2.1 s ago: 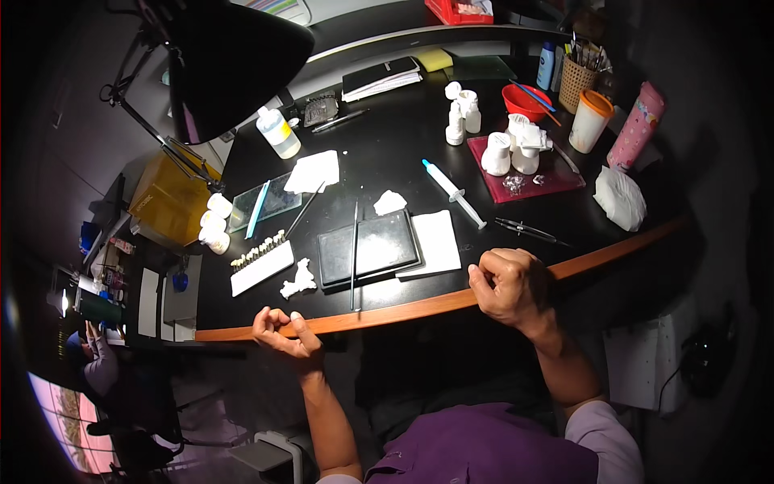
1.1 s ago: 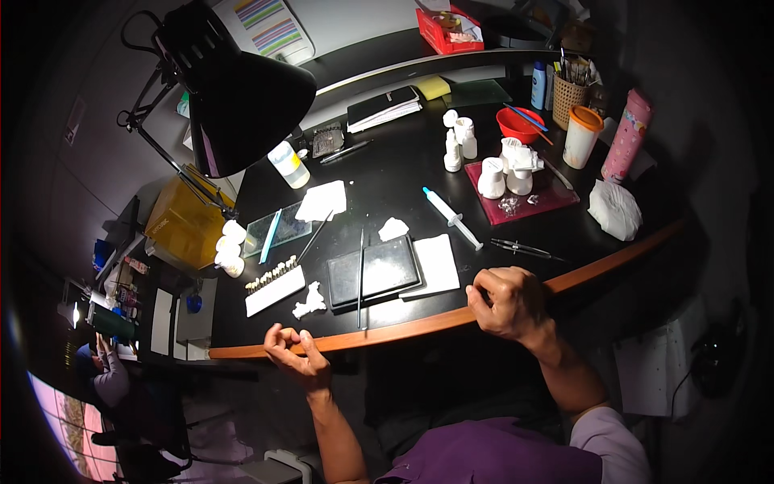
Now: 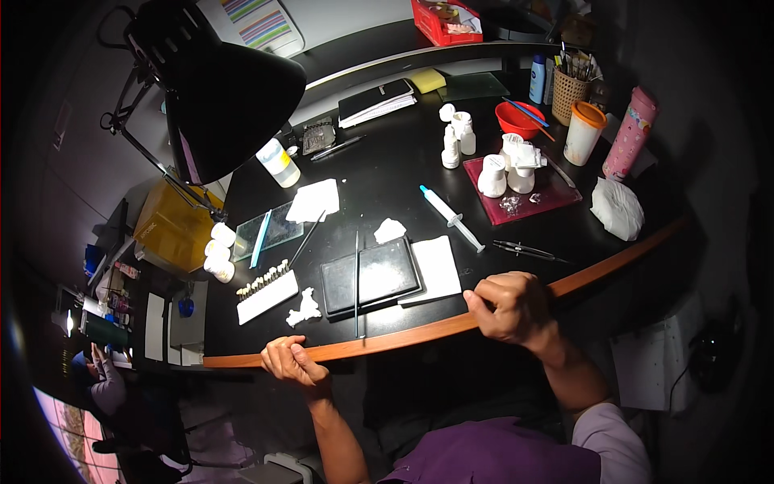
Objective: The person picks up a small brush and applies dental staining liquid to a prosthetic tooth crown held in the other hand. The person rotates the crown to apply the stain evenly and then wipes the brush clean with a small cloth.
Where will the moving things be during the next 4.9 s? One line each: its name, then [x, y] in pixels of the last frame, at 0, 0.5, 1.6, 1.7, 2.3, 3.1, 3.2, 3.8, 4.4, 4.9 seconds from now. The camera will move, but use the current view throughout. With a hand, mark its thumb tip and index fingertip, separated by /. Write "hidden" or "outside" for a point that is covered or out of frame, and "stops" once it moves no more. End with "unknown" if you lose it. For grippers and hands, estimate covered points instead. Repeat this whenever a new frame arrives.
right hand: [471, 288]/[491, 300] [469, 287]/[486, 292] [467, 285]/[484, 286] [468, 284]/[484, 286] [471, 279]/[485, 283] [473, 282]/[483, 283] [473, 282]/[483, 284] [470, 283]/[482, 285] [471, 282]/[482, 282] [471, 281]/[478, 266]

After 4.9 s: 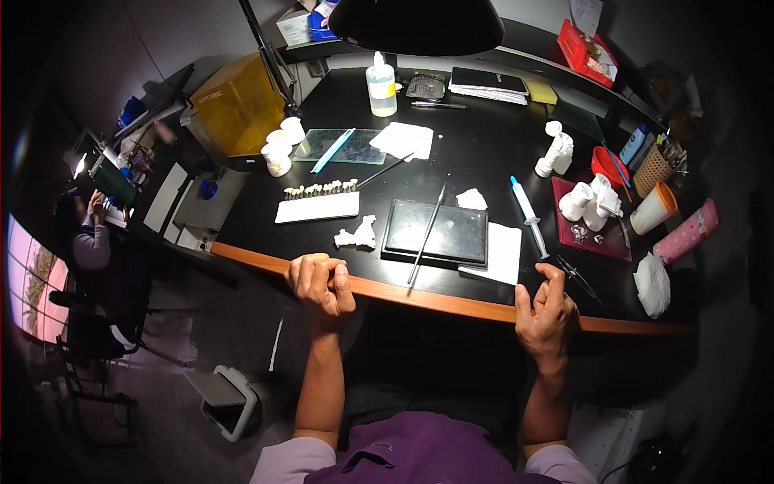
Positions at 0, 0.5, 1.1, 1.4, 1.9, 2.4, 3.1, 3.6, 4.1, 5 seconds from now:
right hand: [523, 281]/[535, 271] [523, 282]/[530, 284] [519, 287]/[532, 276] [518, 287]/[529, 283] [520, 286]/[529, 290] [522, 286]/[529, 294] [518, 285]/[527, 294] [522, 284]/[529, 292] [521, 286]/[536, 270] [518, 287]/[530, 273]

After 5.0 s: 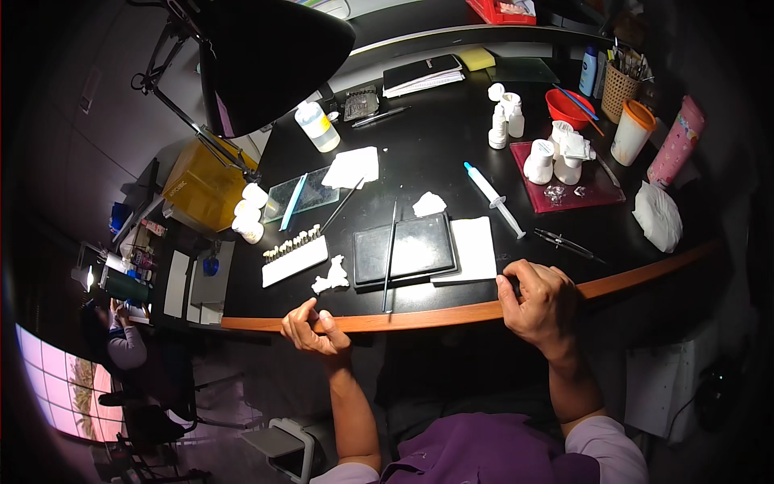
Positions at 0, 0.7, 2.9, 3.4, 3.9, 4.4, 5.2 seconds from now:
right hand: [503, 277]/[511, 258] [504, 276]/[512, 274] [505, 273]/[514, 278] [507, 273]/[516, 271] [507, 274]/[515, 275] [504, 272]/[514, 273] [505, 274]/[516, 280]

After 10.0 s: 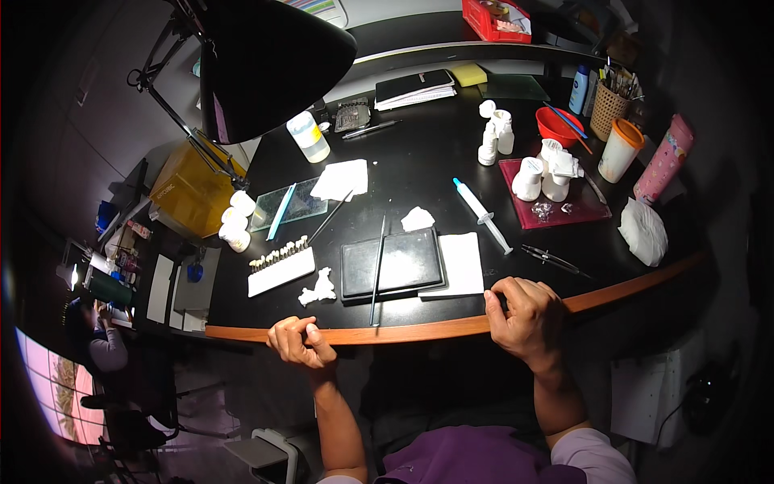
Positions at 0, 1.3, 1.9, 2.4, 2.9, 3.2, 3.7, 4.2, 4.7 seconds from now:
left hand: [311, 322]/[312, 319] [311, 322]/[311, 318] [312, 322]/[312, 318] [311, 321]/[312, 318] [313, 321]/[314, 318] [315, 317]/[313, 317] [321, 183]/[316, 185] [339, 206]/[331, 201] [338, 212]/[334, 209]
right hand: [492, 288]/[503, 294] [492, 288]/[502, 294] [493, 288]/[503, 294] [491, 289]/[502, 294] [493, 288]/[503, 292] [489, 291]/[499, 290] [403, 239]/[393, 228] [409, 279]/[380, 270] [406, 280]/[386, 272]

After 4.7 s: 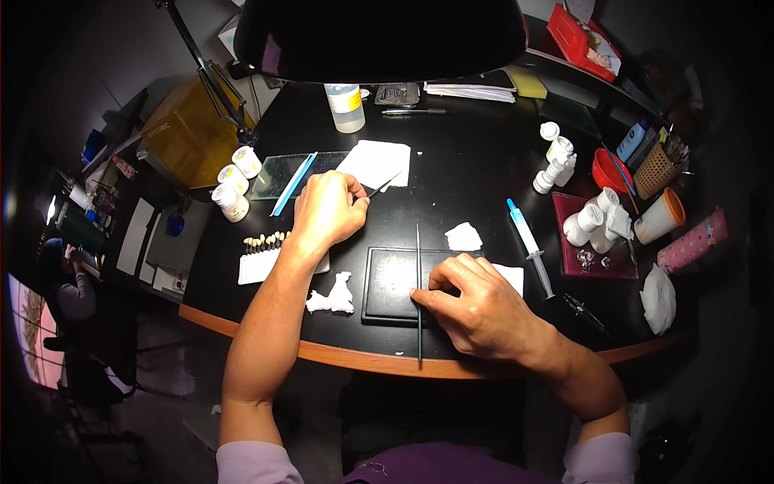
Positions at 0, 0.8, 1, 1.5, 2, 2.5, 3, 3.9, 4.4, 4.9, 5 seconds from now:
thin black brush: [360, 200] [392, 184] [435, 240] [543, 198] [518, 220] [527, 209] [547, 211] [497, 258] [500, 262] [493, 260] [492, 261]
long dark teal brush: [420, 296] [417, 291] [417, 291] [417, 291] [417, 291] [417, 291] [417, 291] [413, 291] [398, 249] [390, 256] [390, 256]
left hand: [361, 200]/[356, 195] [386, 182]/[380, 181] [427, 249]/[418, 238] [391, 198]/[380, 201] [361, 184]/[352, 189] [361, 188]/[351, 190] [373, 198]/[364, 198] [422, 246]/[408, 243] [419, 221]/[412, 228] [423, 232]/[409, 232] [423, 233]/[408, 232]
right hand: [437, 305]/[419, 294] [477, 249]/[469, 232] [472, 255]/[460, 226] [526, 212]/[520, 221] [505, 229]/[510, 238] [509, 219]/[519, 229] [522, 201]/[523, 204] [477, 247]/[471, 240] [494, 261]/[482, 236] [483, 256]/[476, 239] [482, 256]/[475, 239]

